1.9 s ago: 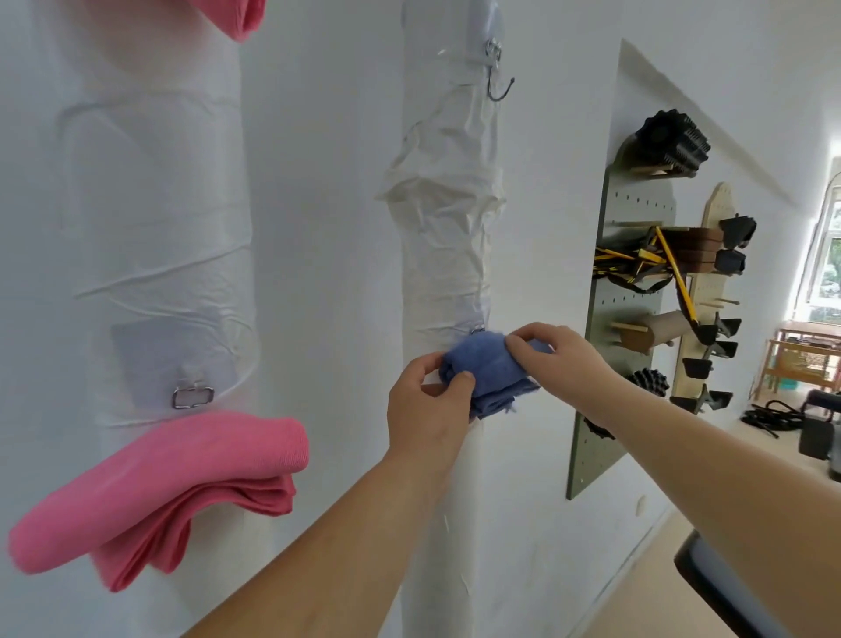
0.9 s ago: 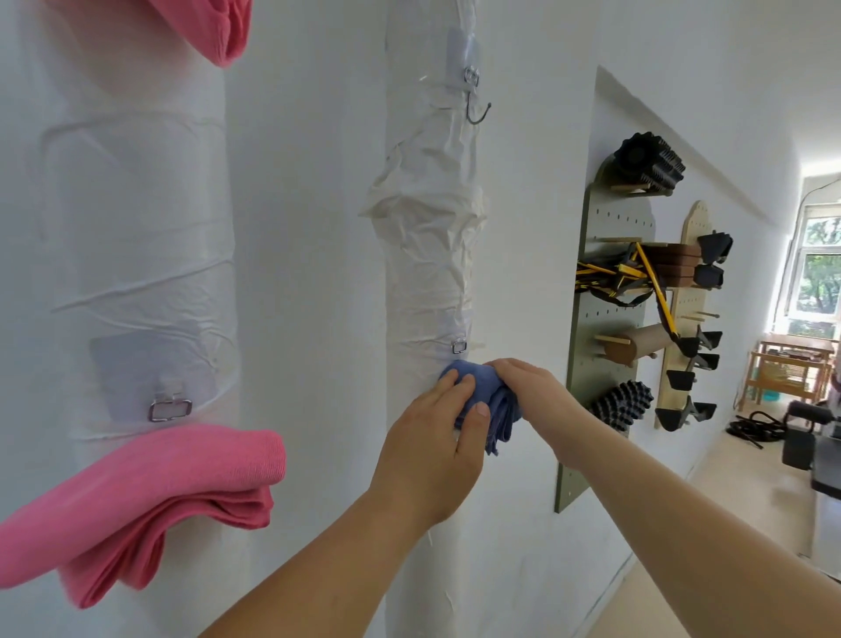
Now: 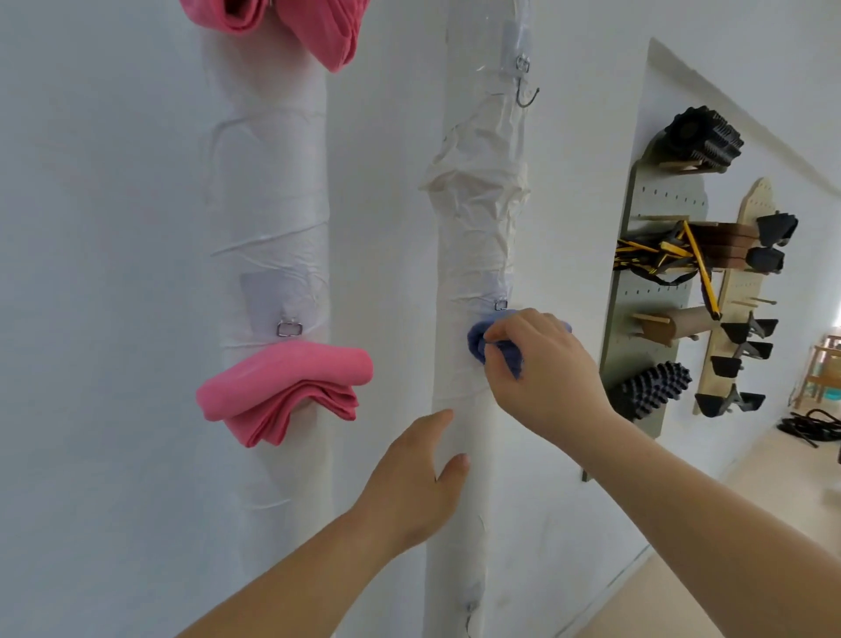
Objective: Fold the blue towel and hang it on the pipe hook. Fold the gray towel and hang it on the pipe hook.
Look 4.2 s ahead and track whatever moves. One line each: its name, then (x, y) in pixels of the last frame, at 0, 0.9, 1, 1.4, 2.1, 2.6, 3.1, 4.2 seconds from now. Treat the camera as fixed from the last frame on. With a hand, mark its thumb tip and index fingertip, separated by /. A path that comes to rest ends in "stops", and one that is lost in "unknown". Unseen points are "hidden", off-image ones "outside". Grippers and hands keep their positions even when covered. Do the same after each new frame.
left hand: (464, 449)/(450, 401) outside unknown
right hand: (498, 350)/(491, 348) outside unknown

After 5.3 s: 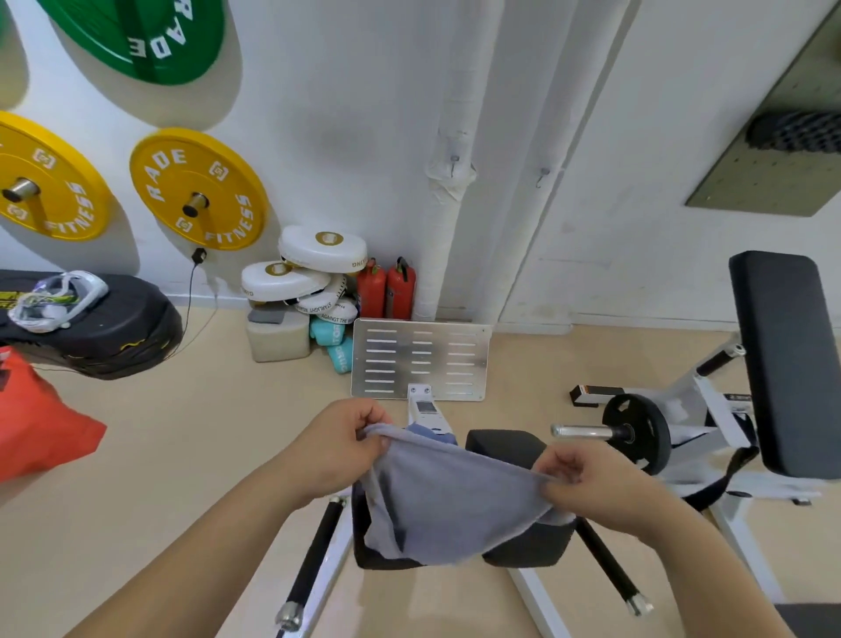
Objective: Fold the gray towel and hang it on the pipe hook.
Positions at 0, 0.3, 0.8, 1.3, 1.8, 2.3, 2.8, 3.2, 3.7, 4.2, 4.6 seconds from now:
gray towel: (453, 497) (496, 345) (500, 418) (465, 563) (465, 540) (446, 488) (428, 488) (427, 494) (429, 479) (455, 475) (464, 465)
left hand: (381, 435)/(391, 439) (428, 248)/(437, 246) (409, 414)/(420, 411) (366, 610)/(390, 621) (389, 545)/(401, 558) (371, 424)/(378, 433) (366, 419)/(372, 424) (367, 431)/(373, 432) (372, 422)/(370, 412) (382, 433)/(386, 432) (398, 425)/(405, 424)
right hand: (543, 487)/(535, 490) (648, 279)/(650, 280) (648, 430)/(659, 436) (596, 589)/(600, 607) (575, 534)/(574, 544) (507, 425)/(503, 428) (480, 419)/(478, 422) (466, 427)/(467, 427) (490, 431)/(495, 435) (532, 445)/(544, 443) (580, 449)/(575, 449)

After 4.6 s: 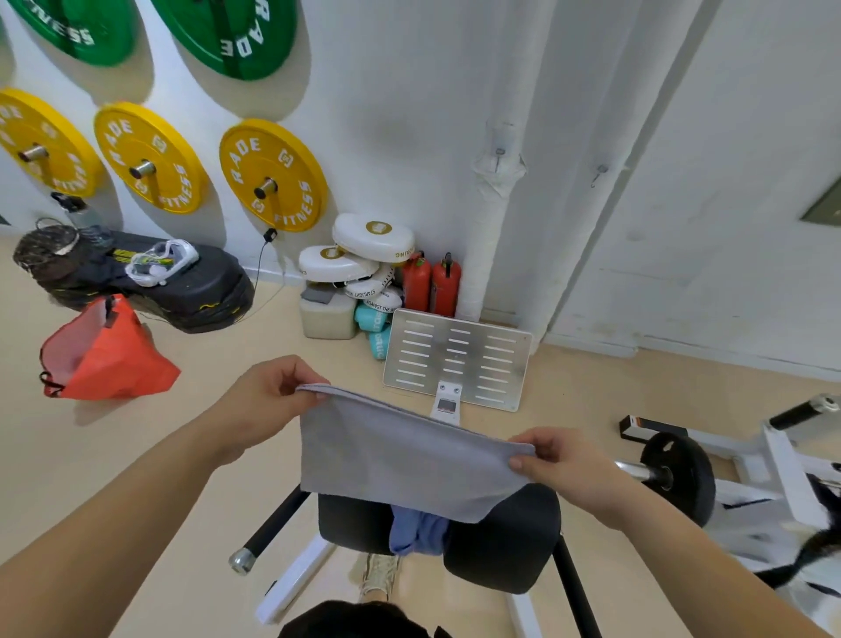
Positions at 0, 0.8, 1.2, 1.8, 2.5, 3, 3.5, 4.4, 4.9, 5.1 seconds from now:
gray towel: (405, 456) (405, 442) (399, 483) (408, 453) (407, 458) (376, 445) (372, 444) (369, 445) (380, 440) (397, 440)
left hand: (317, 396)/(321, 396) (310, 451)/(314, 452) (299, 491)/(308, 500) (338, 414)/(344, 418) (346, 424)/(343, 423) (314, 406)/(306, 409) (348, 406)/(338, 403) (352, 447)/(341, 438) (370, 436)/(371, 420) (398, 436)/(397, 421)
right hand: (509, 463)/(506, 463) (507, 469)/(494, 464) (485, 516)/(484, 527) (475, 430)/(474, 433) (464, 450)/(468, 447) (437, 435)/(439, 437) (410, 440)/(411, 435) (372, 454)/(385, 426) (376, 451)/(385, 425) (415, 439)/(409, 421)

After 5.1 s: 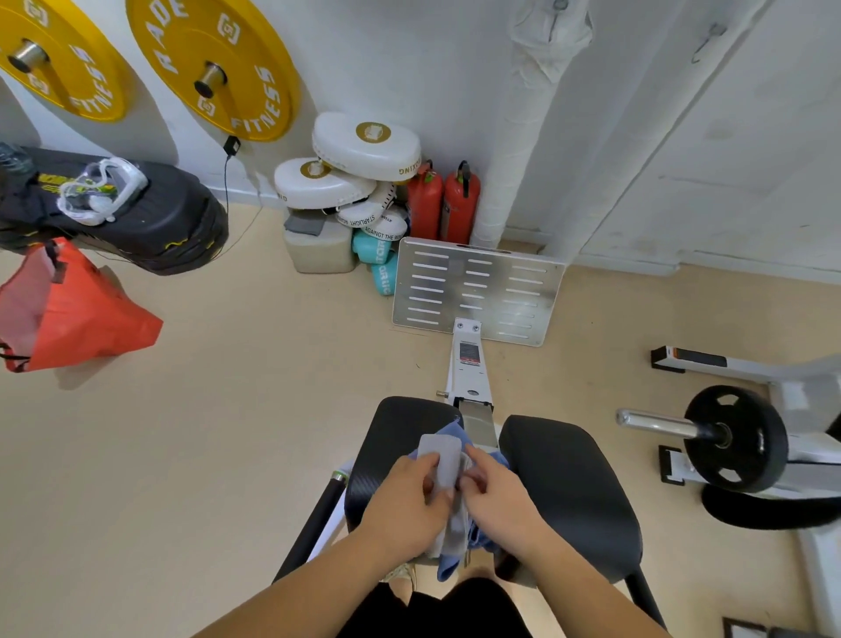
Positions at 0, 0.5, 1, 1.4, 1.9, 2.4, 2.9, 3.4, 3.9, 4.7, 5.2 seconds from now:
gray towel: (444, 480) (451, 484) (457, 513) (463, 600) (287, 566) outside (103, 105) outside outside (539, 18) (548, 13)
left hand: (446, 481)/(440, 451) (460, 486)/(423, 472) (452, 529)/(432, 493) (462, 637)/(433, 562) (209, 591)/(219, 530) outside (48, 85)/(62, 59) outside outside (522, 17)/(513, 9) (539, 20)/(548, 10)
right hand: (467, 477)/(454, 447) (479, 495)/(468, 469) (469, 537)/(494, 439) (493, 602)/(496, 541) (345, 535)/(378, 481) (9, 266)/(39, 240) (180, 96)/(217, 85) outside outside (555, 11)/(566, 19) (562, 15)/(558, 34)

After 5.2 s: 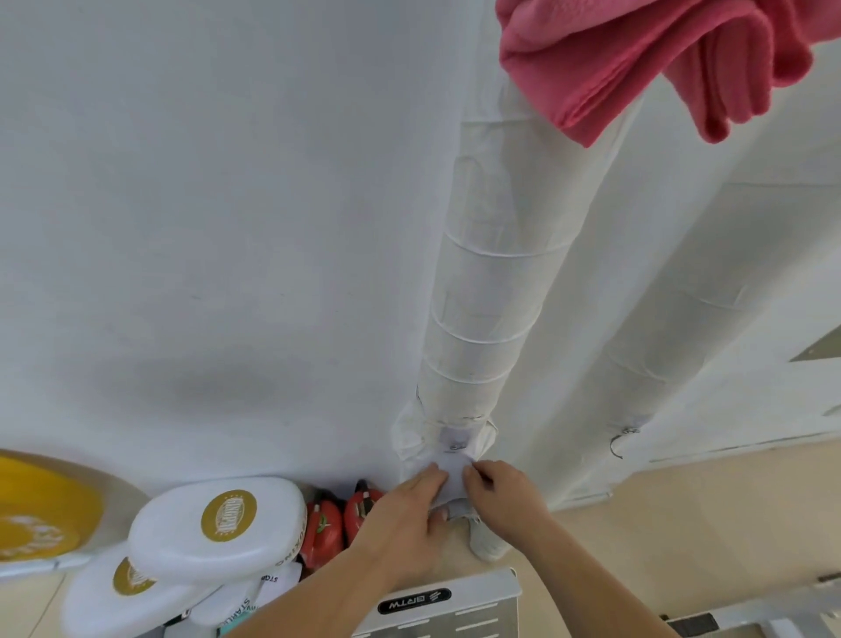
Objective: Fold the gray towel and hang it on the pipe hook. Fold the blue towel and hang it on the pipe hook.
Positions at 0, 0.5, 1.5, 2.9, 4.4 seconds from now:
left hand: (444, 502)/(447, 465) (445, 488)/(447, 454) (417, 554)/(434, 522) unknown
right hand: (467, 468)/(469, 490) (476, 475)/(461, 483) (515, 541)/(500, 542) unknown

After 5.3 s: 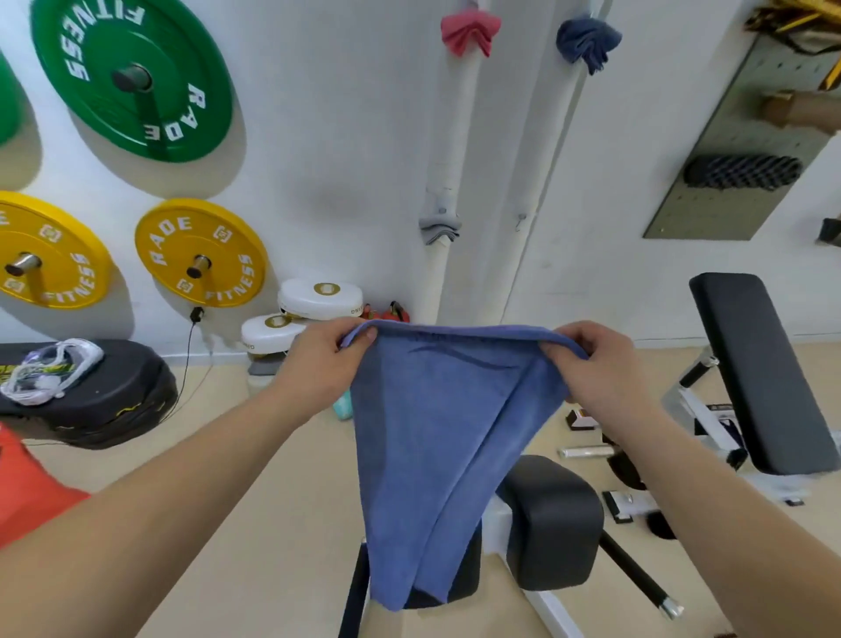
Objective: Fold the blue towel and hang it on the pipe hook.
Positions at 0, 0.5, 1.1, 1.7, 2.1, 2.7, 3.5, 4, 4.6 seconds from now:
blue towel: (440, 441) (526, 399) (496, 597) (479, 535) (449, 467) (431, 499) (426, 492) (435, 428) (452, 330)
left hand: (369, 328)/(387, 336) (385, 349)/(400, 348) (383, 618)/outside (382, 526)/(385, 555) (376, 429)/(379, 446) (370, 461)/(364, 463) (388, 463)/(391, 456) (385, 396)/(380, 392) (395, 340)/(381, 334)
right hand: (550, 344)/(543, 349) (615, 360)/(621, 361) (591, 606)/(609, 626) (549, 514)/(553, 524) (506, 423)/(508, 429) (464, 438)/(466, 438) (454, 454)/(462, 455) (482, 397)/(482, 393) (515, 329)/(510, 327)

